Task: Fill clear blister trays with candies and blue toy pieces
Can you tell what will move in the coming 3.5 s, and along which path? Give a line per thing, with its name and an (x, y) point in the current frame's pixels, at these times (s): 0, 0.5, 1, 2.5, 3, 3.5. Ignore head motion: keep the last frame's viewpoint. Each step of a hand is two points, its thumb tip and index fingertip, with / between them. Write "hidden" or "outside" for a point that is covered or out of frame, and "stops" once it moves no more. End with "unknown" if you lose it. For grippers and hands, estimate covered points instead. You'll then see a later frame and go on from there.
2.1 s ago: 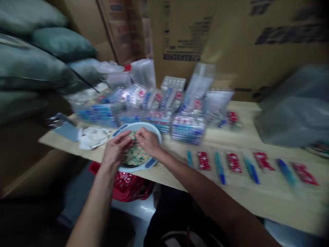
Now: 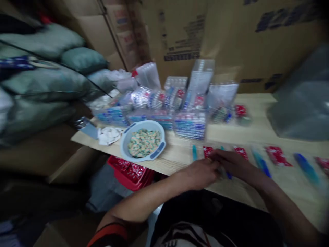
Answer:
left hand: (211, 176)/(213, 177) (133, 141)/(138, 139) (135, 138)/(137, 130) (131, 129)/(129, 129) (138, 131)/(137, 127) (140, 134)/(140, 129)
right hand: (213, 159)/(209, 161) (171, 143)/(165, 144) (144, 140)/(143, 133) (145, 135)/(143, 135) (144, 132)/(144, 134) (144, 133)/(141, 136)

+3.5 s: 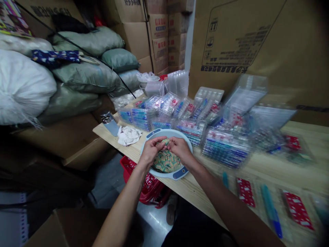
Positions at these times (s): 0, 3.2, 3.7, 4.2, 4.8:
small stack of green-and-beige candy packets: (166, 143) hidden (321, 233) (321, 234) hidden
left hand: (168, 144)/(167, 138) (306, 209)/(304, 204) (310, 225)/(325, 238) (314, 220)/(321, 227) (308, 238)/(307, 243)
right hand: (169, 142)/(165, 145) outside outside outside/(326, 246) outside/(323, 245)

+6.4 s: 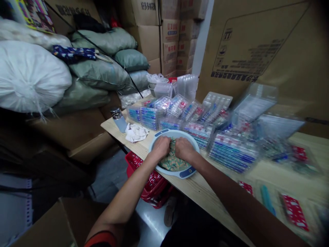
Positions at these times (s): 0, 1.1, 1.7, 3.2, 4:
left hand: (167, 146)/(172, 144) (176, 140)/(176, 140) (174, 138)/(174, 134) stops
right hand: (178, 149)/(177, 143) (178, 143)/(171, 138) (179, 139)/(176, 136) (181, 138)/(179, 138) (181, 138)/(179, 138)

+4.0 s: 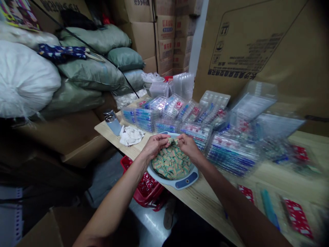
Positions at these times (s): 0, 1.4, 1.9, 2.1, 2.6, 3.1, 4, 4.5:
small stack of green-and-beige candy packets: (170, 141) (170, 139) (171, 141) (170, 139) (171, 139) (172, 140) (174, 140) outside
left hand: (171, 140)/(170, 137) (172, 139)/(171, 135) (172, 140)/(172, 136) (171, 138)/(170, 136) (171, 139)/(170, 135) (170, 140)/(169, 136) (176, 138)/(173, 136) outside/(323, 195)
right hand: (178, 141)/(176, 141) (174, 141)/(174, 146) (174, 141)/(176, 147) (173, 141)/(172, 139) (174, 144)/(169, 136) (174, 142)/(173, 141) (181, 145)/(174, 133) outside

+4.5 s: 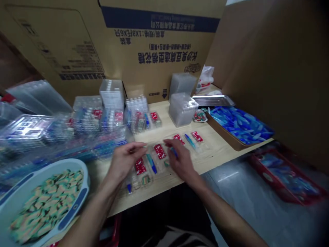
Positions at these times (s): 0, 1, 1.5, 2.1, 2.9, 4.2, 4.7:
small stack of green-and-beige candy packets: (149, 145) (179, 150) (188, 151) hidden hidden hidden hidden
left hand: (148, 150)/(144, 146) (186, 150)/(189, 152) (186, 157)/(188, 159) (57, 196)/(68, 191) (27, 205)/(35, 195) (36, 197)/(37, 191) (35, 196)/(35, 189)
right hand: (169, 150)/(163, 143) (209, 153)/(204, 152) (203, 155)/(197, 154) (124, 177)/(118, 178) (51, 192)/(56, 192) (36, 198)/(45, 195) (52, 189)/(44, 192)

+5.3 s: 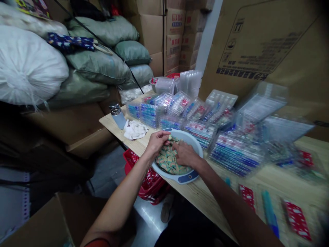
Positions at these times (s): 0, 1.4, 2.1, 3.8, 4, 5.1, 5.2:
small stack of green-and-beige candy packets: (169, 138) (173, 137) (175, 139) hidden hidden outside outside
left hand: (170, 136)/(170, 133) (173, 137)/(171, 133) (177, 141)/(175, 136) unknown
right hand: (177, 158)/(173, 150) (181, 140)/(175, 134) (179, 141)/(178, 140) (260, 178)/(252, 161) outside outside outside

